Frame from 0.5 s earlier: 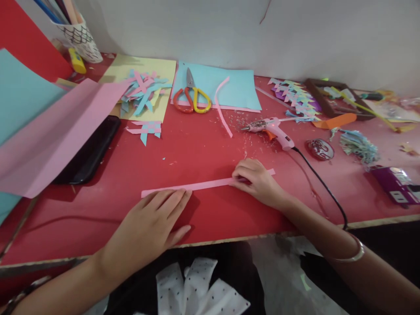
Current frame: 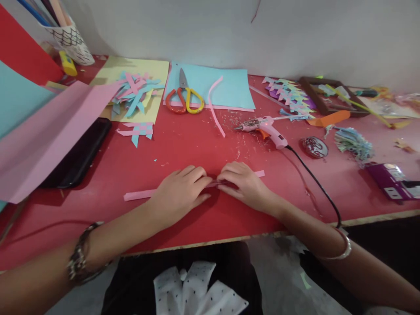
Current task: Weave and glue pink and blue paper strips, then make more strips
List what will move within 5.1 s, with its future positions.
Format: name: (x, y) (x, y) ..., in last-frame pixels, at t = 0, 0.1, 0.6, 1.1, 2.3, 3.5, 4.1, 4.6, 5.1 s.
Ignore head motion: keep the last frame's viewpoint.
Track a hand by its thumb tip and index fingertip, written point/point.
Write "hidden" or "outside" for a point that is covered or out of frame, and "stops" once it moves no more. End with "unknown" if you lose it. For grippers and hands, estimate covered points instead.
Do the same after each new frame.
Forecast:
long folded pink paper strip: (196, 186) (195, 186) (195, 185) (197, 184) (200, 183) (195, 182) (199, 186) (189, 180) (165, 196)
left hand: (207, 191)/(206, 184) (211, 186)/(204, 187) (208, 182)/(195, 186) (198, 181)/(189, 187) (188, 186)/(173, 189) (183, 193)/(179, 183) (188, 183)/(181, 188) (182, 181)/(173, 196) (157, 200)/(150, 216)
right hand: (218, 184)/(220, 186) (217, 183)/(221, 186) (222, 178)/(230, 183) (223, 178)/(230, 183) (251, 170)/(261, 177) (208, 183)/(208, 184) (198, 192)/(199, 185) (194, 179)/(197, 186) (220, 188)/(223, 192)

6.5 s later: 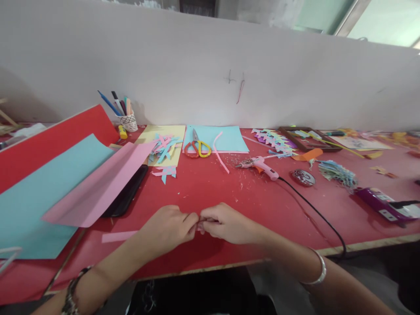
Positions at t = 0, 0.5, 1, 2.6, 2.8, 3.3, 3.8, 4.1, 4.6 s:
long folded pink paper strip: (164, 230) (188, 225) (227, 206) (197, 219) (195, 217) (198, 215) (212, 209) (203, 212) (205, 211)
left hand: (192, 218)/(186, 231) (175, 222)/(174, 233) (146, 202)/(139, 212) unknown
right hand: (204, 225)/(205, 237) (213, 222)/(219, 233) (244, 207)/(251, 216) (220, 217)/(219, 213) (208, 221)/(215, 230) (224, 214)/(225, 225) (232, 211)/(235, 222) (214, 215)/(217, 222) (231, 210)/(234, 215)

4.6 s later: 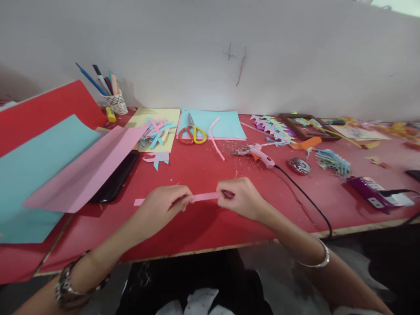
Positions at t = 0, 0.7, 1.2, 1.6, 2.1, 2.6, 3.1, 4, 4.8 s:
long folded pink paper strip: (197, 198) (190, 198) (189, 197) (195, 182) (189, 175) (201, 204) (199, 207) (183, 223) (182, 226)
left hand: (194, 196)/(182, 210) (184, 195)/(181, 204) (182, 192)/(175, 205) (130, 174)/(128, 182) (171, 152)/(178, 156) (208, 164)/(200, 177) (211, 164)/(203, 175) (197, 157)/(194, 168) (185, 150)/(182, 163)
right hand: (224, 196)/(227, 201) (217, 194)/(217, 194) (200, 196)/(210, 205) (230, 182)/(238, 192) (204, 187)/(207, 199) (205, 153)/(205, 154) (208, 147)/(212, 154) (199, 161)/(202, 168) (185, 153)/(187, 161)

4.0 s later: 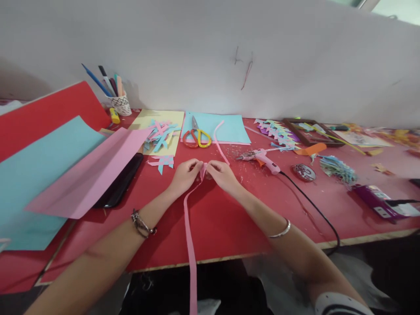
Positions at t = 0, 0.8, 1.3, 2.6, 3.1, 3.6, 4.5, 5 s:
long folded pink paper strip: (188, 231) (187, 234) (190, 235) (190, 230) (188, 217) (189, 217) (197, 204) (194, 199)
left hand: (203, 162)/(200, 174) (191, 155)/(187, 168) (193, 154)/(186, 168) (196, 155)/(192, 172) (196, 156)/(194, 173) (194, 157)/(190, 170) (194, 157)/(193, 171) (192, 156)/(189, 171)
right hand: (205, 166)/(208, 174) (190, 158)/(193, 166) (192, 162)/(196, 169) (192, 158)/(197, 170) (194, 156)/(199, 168) (194, 160)/(198, 170) stops

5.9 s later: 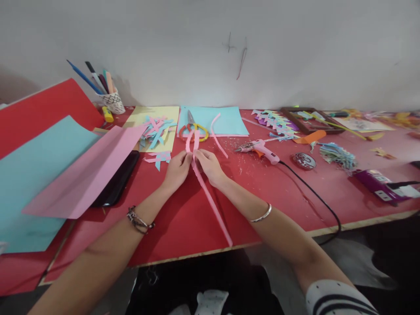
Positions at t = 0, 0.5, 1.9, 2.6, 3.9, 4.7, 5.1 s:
long folded pink paper strip: (201, 180) (197, 179) (191, 174) (190, 169) (191, 164) (189, 162) (190, 159)

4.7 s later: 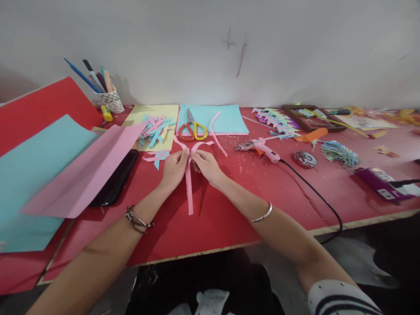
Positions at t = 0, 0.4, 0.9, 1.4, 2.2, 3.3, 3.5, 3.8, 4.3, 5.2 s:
long folded pink paper strip: (188, 161) (189, 158) (191, 155) (188, 156) (192, 153) (193, 153) (193, 153) stops

